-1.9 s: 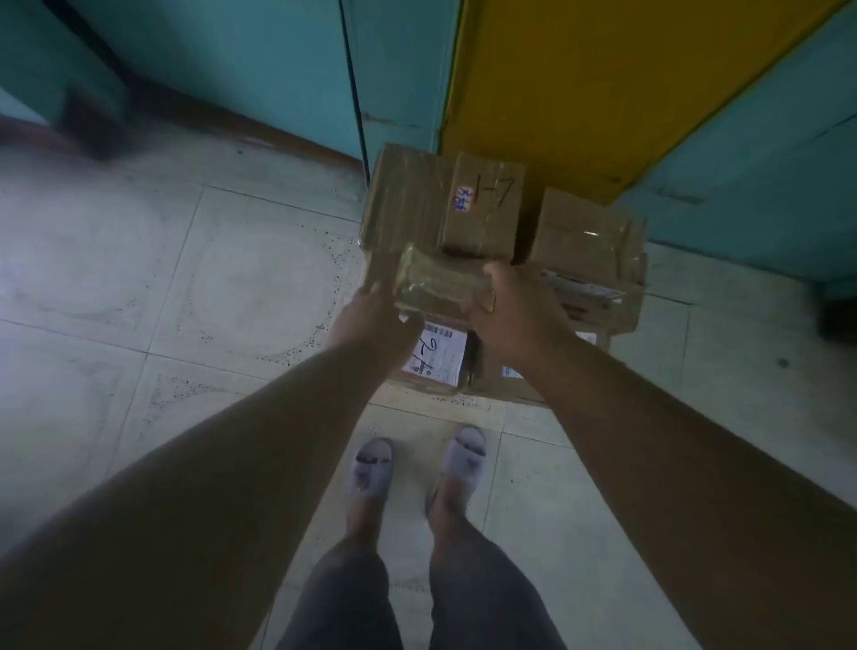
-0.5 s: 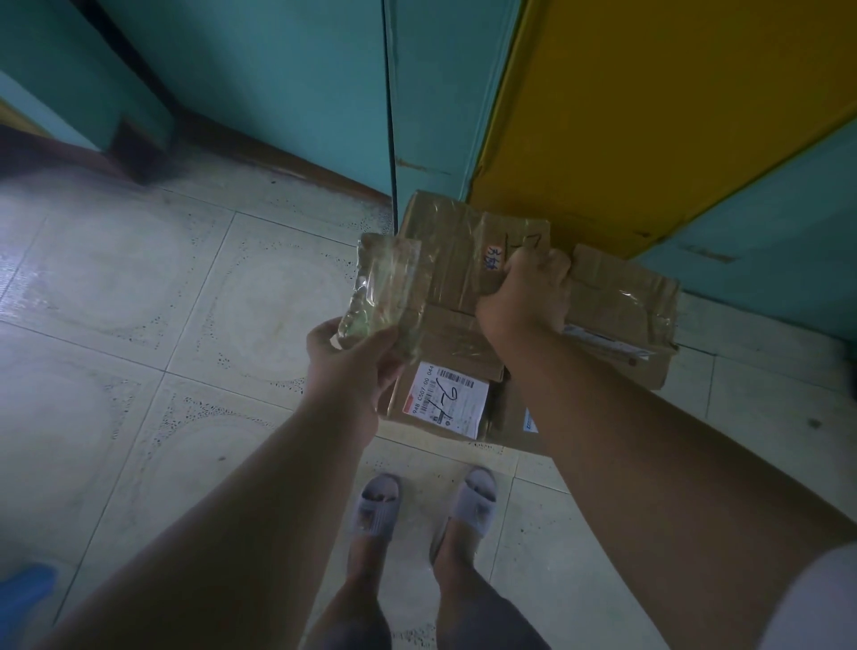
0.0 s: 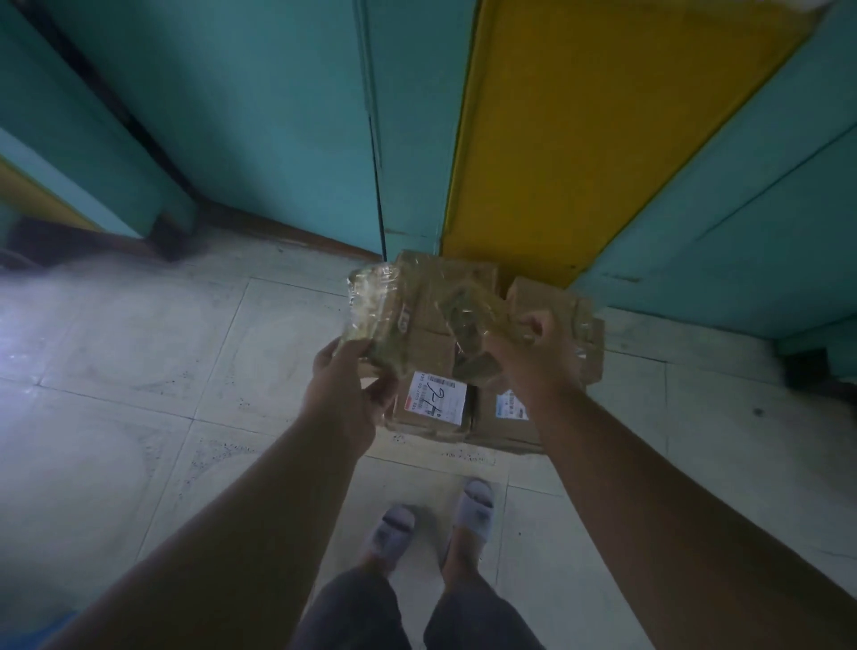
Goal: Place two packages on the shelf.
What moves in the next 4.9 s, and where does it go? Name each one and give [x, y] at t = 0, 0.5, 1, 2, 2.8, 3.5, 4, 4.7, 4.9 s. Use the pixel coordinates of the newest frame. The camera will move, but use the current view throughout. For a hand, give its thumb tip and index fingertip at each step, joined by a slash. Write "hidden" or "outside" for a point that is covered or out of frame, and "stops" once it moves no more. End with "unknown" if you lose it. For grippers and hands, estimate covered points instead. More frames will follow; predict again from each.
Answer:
small tape-wrapped package with white label marked 1-6: [375, 315] [495, 283] outside outside outside outside hidden outside outside
small taped brown box with red sticker marked 1-7: [474, 319] [598, 334] outside outside hidden hidden hidden hidden outside
left hand: [375, 347]/[362, 340] [458, 314]/[524, 327] [850, 468]/outside outside outside outside unknown
right hand: [480, 333]/[510, 320] [662, 384]/[684, 329] outside outside unknown

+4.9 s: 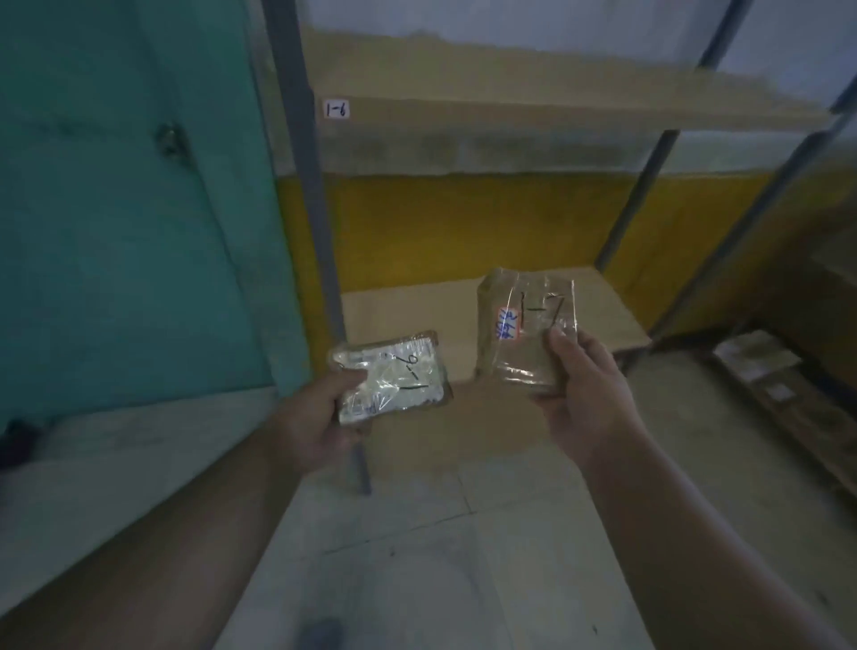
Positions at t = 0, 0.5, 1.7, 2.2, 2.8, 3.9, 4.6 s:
small tape-wrapped package with white label marked 1-6: [391, 378] [336, 462] [355, 438] [395, 445] [502, 242] [395, 12] [405, 31]
small taped brown box with red sticker marked 1-7: [528, 330] [445, 364] [382, 349] [376, 341] stops
left hand: [375, 377]/[380, 370] [315, 458]/[316, 454] [344, 432]/[341, 431] [378, 434]/[374, 425] [490, 251]/[453, 197] [383, 19]/outside [366, 42]/[331, 2]
right hand: [543, 334]/[548, 329] [455, 356]/[464, 355] [392, 338]/[405, 338] [416, 429]/[415, 414] [548, 266]/[555, 234] outside outside

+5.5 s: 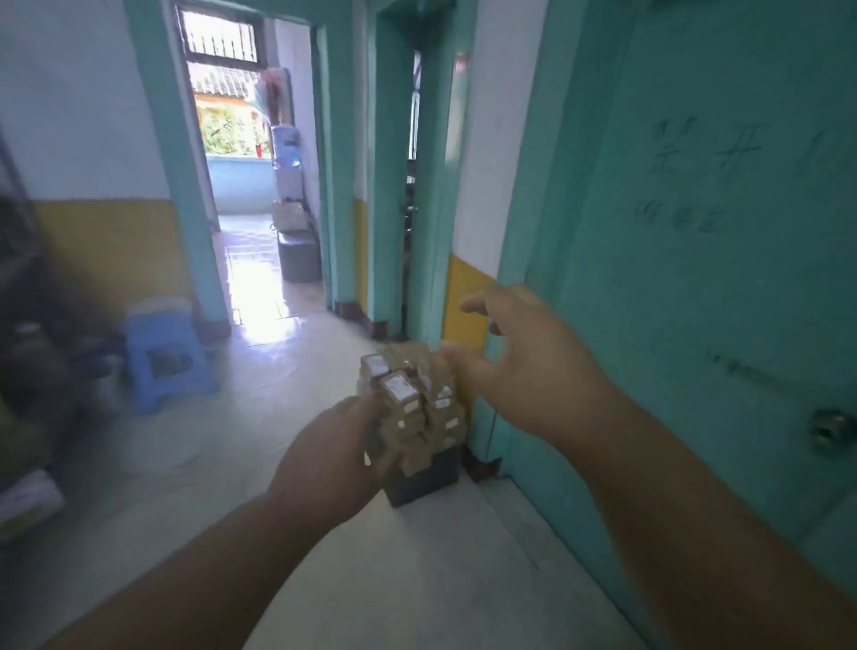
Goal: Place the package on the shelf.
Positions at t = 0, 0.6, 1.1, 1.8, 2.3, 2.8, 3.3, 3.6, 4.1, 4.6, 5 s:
cardboard box with blue-topped label marked 1-7: [400, 394] [400, 394] [400, 394] [397, 391] [398, 401] [398, 338] [415, 292] [432, 302] [441, 404] [491, 626] outside
left hand: [405, 453]/[398, 416] [363, 356]/[354, 339] [366, 327]/[361, 322] [384, 376]/[379, 380] [388, 379]/[385, 376] [385, 325]/[384, 309] [387, 280]/[400, 272] [401, 291]/[418, 282] [396, 369]/[436, 365] [443, 544]/[508, 561] outside
right hand: [442, 343]/[457, 304] [394, 291]/[401, 283] [387, 291]/[395, 286] [404, 362]/[408, 360] [403, 374]/[406, 378] [404, 321]/[409, 320] [418, 267]/[432, 266] [428, 271]/[448, 276] [447, 376]/[463, 379] [508, 625]/outside outside

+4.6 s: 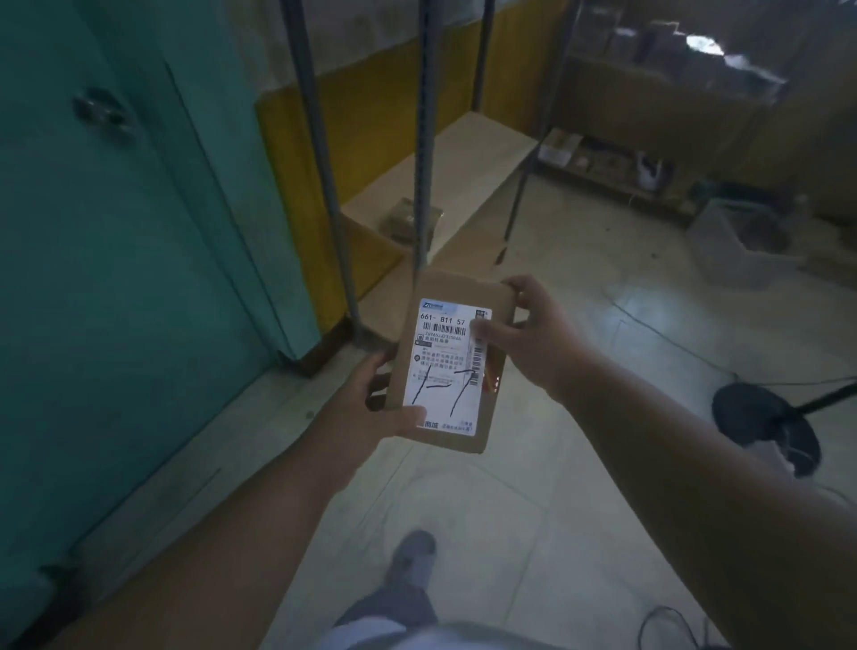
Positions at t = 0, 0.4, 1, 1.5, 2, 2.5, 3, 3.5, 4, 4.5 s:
cardboard box with blue-topped label marked 1-7: [449, 362] [601, 267] [536, 190] [480, 169] [445, 177] [434, 186] stops
left hand: [430, 410]/[408, 344] [578, 287]/[578, 236] [545, 193]/[517, 190] [491, 178]/[487, 174] [463, 198]/[462, 185] [470, 197]/[454, 202] [517, 278]/[511, 277] [454, 470]/[444, 485] outside outside
right hand: [473, 321]/[494, 294] [631, 236]/[650, 225] [541, 169]/[546, 154] [478, 158]/[474, 143] [438, 161]/[422, 152] [450, 159]/[433, 152] [512, 216]/[478, 208] [424, 402]/[364, 405] outside outside

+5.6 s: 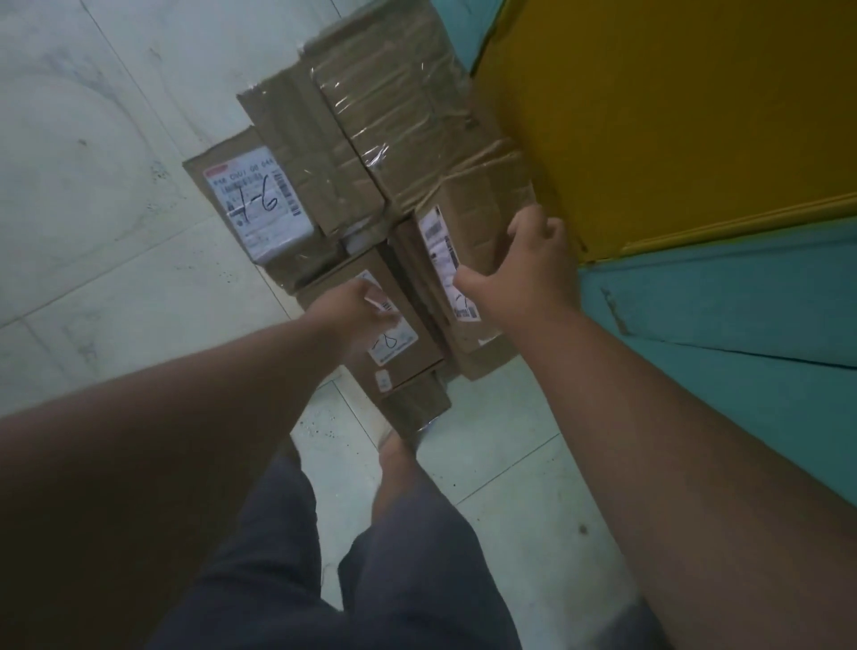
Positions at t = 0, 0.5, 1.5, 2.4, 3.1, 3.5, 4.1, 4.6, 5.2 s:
cardboard box with black-and-white label marked 1-7: [482, 248] [566, 286] outside outside outside outside outside outside outside
left hand: [398, 315]/[387, 298] [467, 184]/[503, 197] unknown
right hand: [456, 270]/[509, 228] [736, 307]/[694, 265] unknown

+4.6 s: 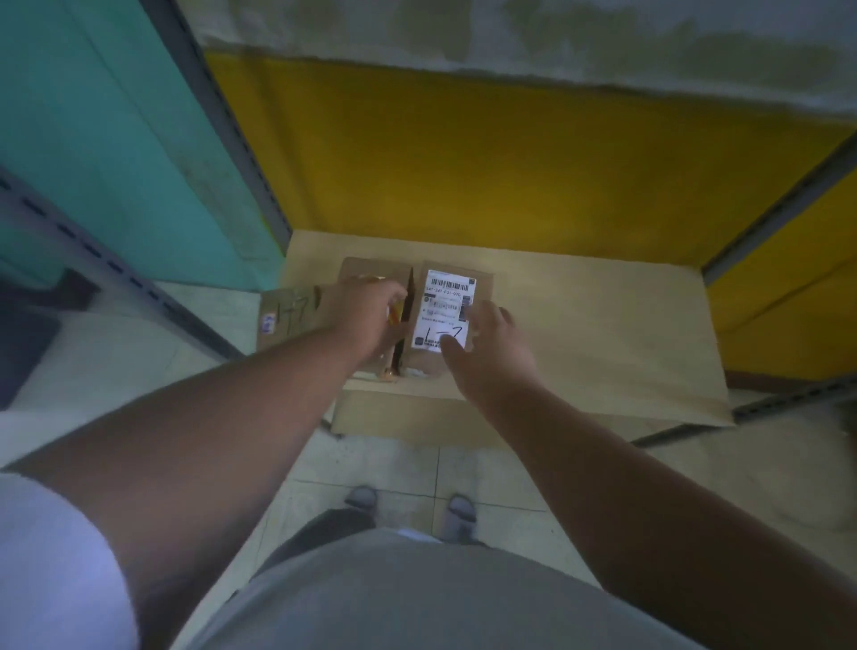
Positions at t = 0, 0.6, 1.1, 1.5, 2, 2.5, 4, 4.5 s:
left hand: [414, 327]/[403, 298] outside outside outside outside outside outside outside
right hand: [447, 337]/[463, 315] outside outside outside outside outside outside outside

